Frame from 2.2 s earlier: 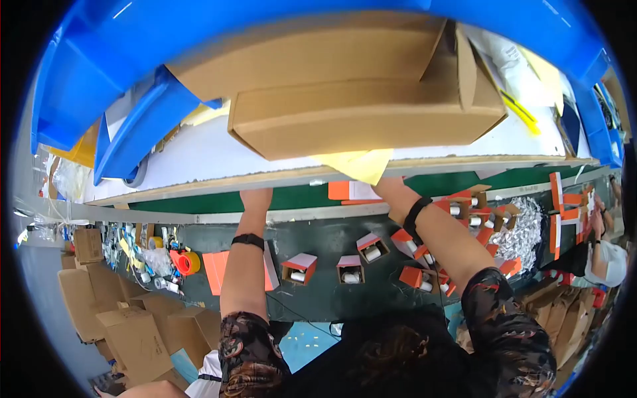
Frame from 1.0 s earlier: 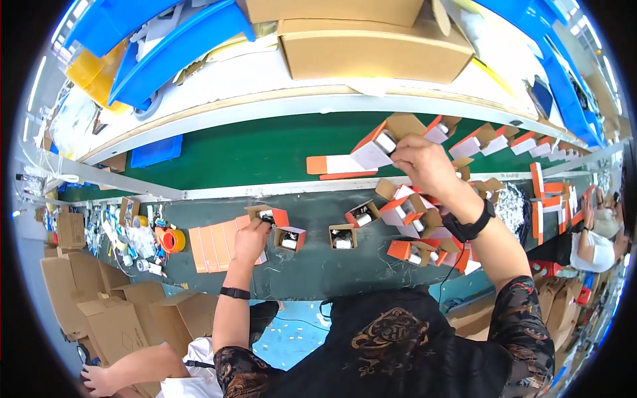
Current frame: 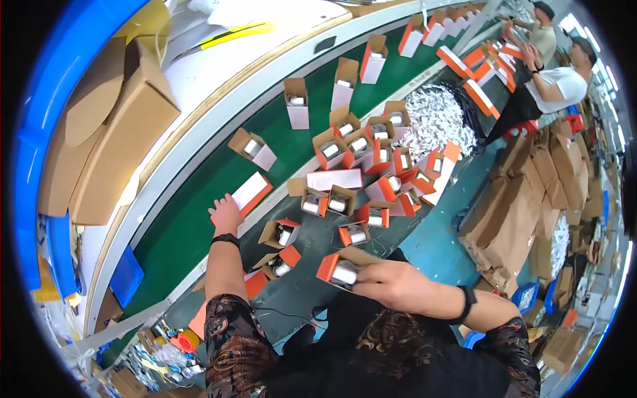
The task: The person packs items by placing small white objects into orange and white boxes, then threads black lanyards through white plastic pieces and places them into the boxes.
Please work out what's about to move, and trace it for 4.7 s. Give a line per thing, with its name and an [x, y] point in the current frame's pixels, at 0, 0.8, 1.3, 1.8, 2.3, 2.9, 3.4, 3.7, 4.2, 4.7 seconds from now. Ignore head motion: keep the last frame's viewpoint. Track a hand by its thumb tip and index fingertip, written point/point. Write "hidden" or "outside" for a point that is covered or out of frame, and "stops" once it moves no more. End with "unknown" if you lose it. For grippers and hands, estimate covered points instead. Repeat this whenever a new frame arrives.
open orange and white box: [343, 271] [326, 248] stops
flat orange and white box: [250, 194] [264, 210] hidden hidden hidden hidden hidden hidden hidden hidden
open orange and white box: [253, 149] [253, 149] [253, 149] [243, 168] [246, 179] [213, 226] [268, 315] [326, 321] [364, 263] [360, 259]
open orange and white box: [297, 103] [297, 103] [297, 103] [297, 103] [282, 122] [273, 134] [351, 165] [428, 260] [370, 235] [360, 245]
left hand: [241, 218]/[228, 197] [251, 210]/[242, 204] [293, 188]/[275, 193] [252, 180]/[234, 162] [246, 186]/[229, 174] [208, 245]/[182, 227] [277, 340]/[232, 317] [328, 335]/[291, 321] [366, 266]/[345, 261] [361, 283]/[351, 279]
right hand: [373, 294]/[362, 291] [345, 273]/[341, 265] [355, 273]/[351, 265] [299, 136]/[308, 106] [294, 140]/[294, 123] [280, 121]/[275, 116] [401, 156]/[384, 141] [466, 247]/[459, 241] [403, 232]/[396, 223] [456, 212]/[450, 205]

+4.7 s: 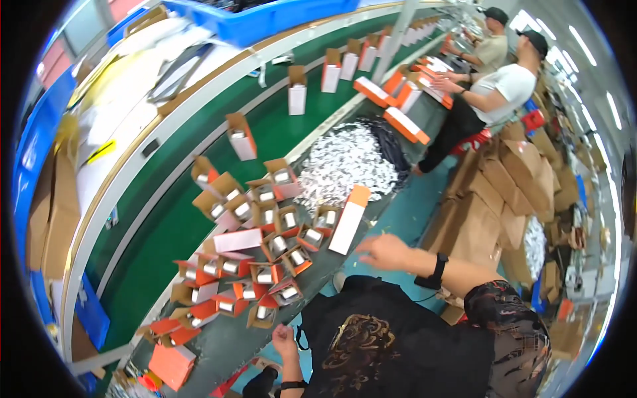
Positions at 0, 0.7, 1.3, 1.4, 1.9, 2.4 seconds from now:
left hand: [290, 329]/[282, 325] [353, 259]/[345, 254] [392, 196]/[380, 192] [399, 195]/[387, 190] [282, 170]/[263, 166] [203, 178]/[189, 179]
right hand: [364, 261]/[358, 253] [391, 173]/[393, 173] [388, 168]/[394, 170] [390, 170]/[395, 171] [386, 118]/[386, 121] [250, 156]/[239, 141]

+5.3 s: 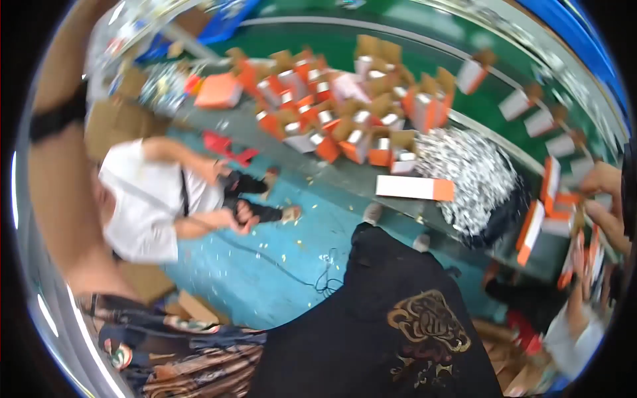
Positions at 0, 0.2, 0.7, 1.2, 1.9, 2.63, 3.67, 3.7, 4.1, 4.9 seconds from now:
black lanyard: hidden hidden hidden hidden hidden hidden [509, 230] [509, 230] [578, 213] [448, 183]
right hand: [594, 221]/[593, 200] [485, 152]/[474, 141] [272, 198]/[272, 198] [252, 225]/[256, 207] [263, 213]/[264, 199] [449, 262]/[456, 257] [503, 227]/[501, 236] [508, 227]/[506, 236] [591, 206]/[581, 219] [477, 211]/[473, 224]

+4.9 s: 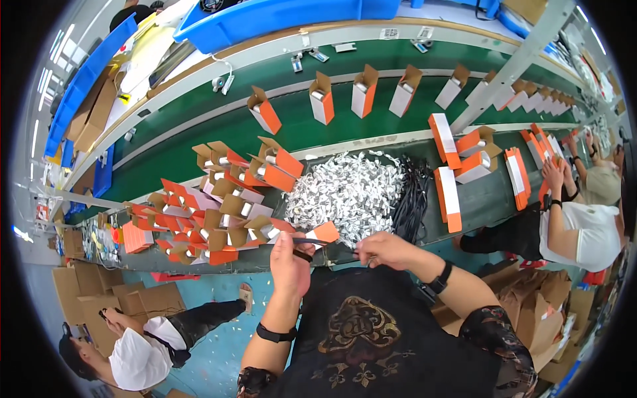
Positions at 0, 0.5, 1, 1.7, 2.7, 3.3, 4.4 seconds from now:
black lanyard: [311, 245] [287, 262] [311, 255] [321, 244] [253, 214] [195, 194] hidden
small white plastic piece: hidden hidden [363, 184] [307, 222] [245, 205] hidden hidden
left hand: [280, 234]/[294, 235] [263, 245]/[278, 254] [308, 249]/[309, 244] [313, 225]/[304, 222] [255, 228]/[259, 224] [200, 198]/[194, 182] [216, 263]/[211, 253]
right hand: [360, 244]/[363, 256] [359, 190]/[357, 182] [367, 198]/[363, 187] [318, 222]/[312, 221] [252, 201]/[256, 199] [201, 198]/[190, 185] [237, 130]/[241, 128]

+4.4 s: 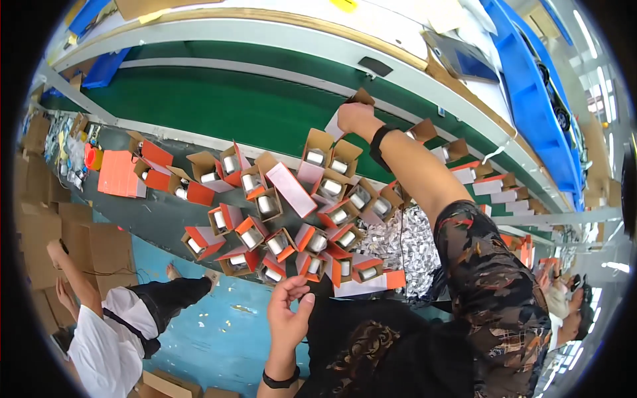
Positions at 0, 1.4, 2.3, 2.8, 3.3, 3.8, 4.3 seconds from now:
black lanyard: hidden [472, 289] [459, 283] [448, 278] [409, 316] [407, 314] [422, 295]
small white plastic piece: hidden hidden hidden hidden hidden [421, 250] [442, 253]
left hand: [310, 297]/[302, 281] [414, 296]/[412, 284] [479, 287]/[471, 291] [467, 262]/[467, 271] [409, 302]/[410, 301] [409, 305]/[410, 297] [427, 285]/[424, 279]
right hand: [347, 125]/[348, 123] [477, 282]/[471, 288] [524, 294]/[531, 294] [441, 284]/[434, 284] [421, 271]/[422, 269] [418, 253]/[420, 250] [439, 257]/[440, 253]

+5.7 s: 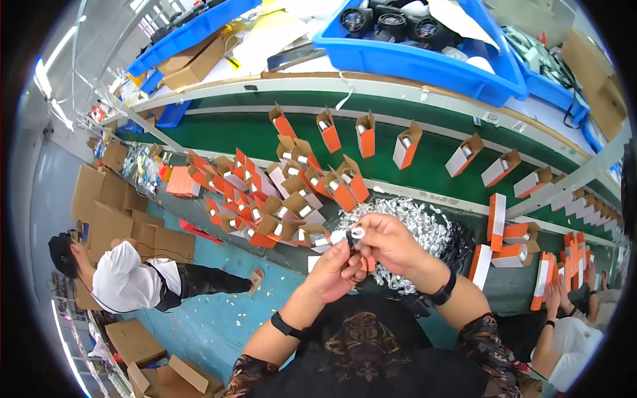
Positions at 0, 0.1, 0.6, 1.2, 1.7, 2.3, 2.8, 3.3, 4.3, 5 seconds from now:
black lanyard: [351, 249] [344, 263] [293, 182] [253, 179] [262, 167] hidden hidden hidden hidden hidden
small white plastic piece: [347, 235] [351, 279] [296, 164] [249, 171] [255, 159] hidden hidden hidden hidden hidden
left hand: [343, 239]/[352, 245] [336, 231]/[343, 239] [274, 186]/[277, 188] [249, 183]/[254, 172] [257, 161]/[258, 148] [259, 148]/[259, 144] [253, 158]/[253, 155] [237, 166]/[239, 164] [259, 187]/[262, 184] [368, 254]/[369, 246]
right hand: [361, 233]/[358, 237] [356, 259]/[355, 263] [306, 169]/[310, 169] [255, 169]/[255, 175] [261, 161]/[263, 158] [312, 110]/[309, 112] [309, 133]/[316, 134] [303, 131]/[305, 130] [398, 191]/[403, 186] [400, 275]/[401, 274]

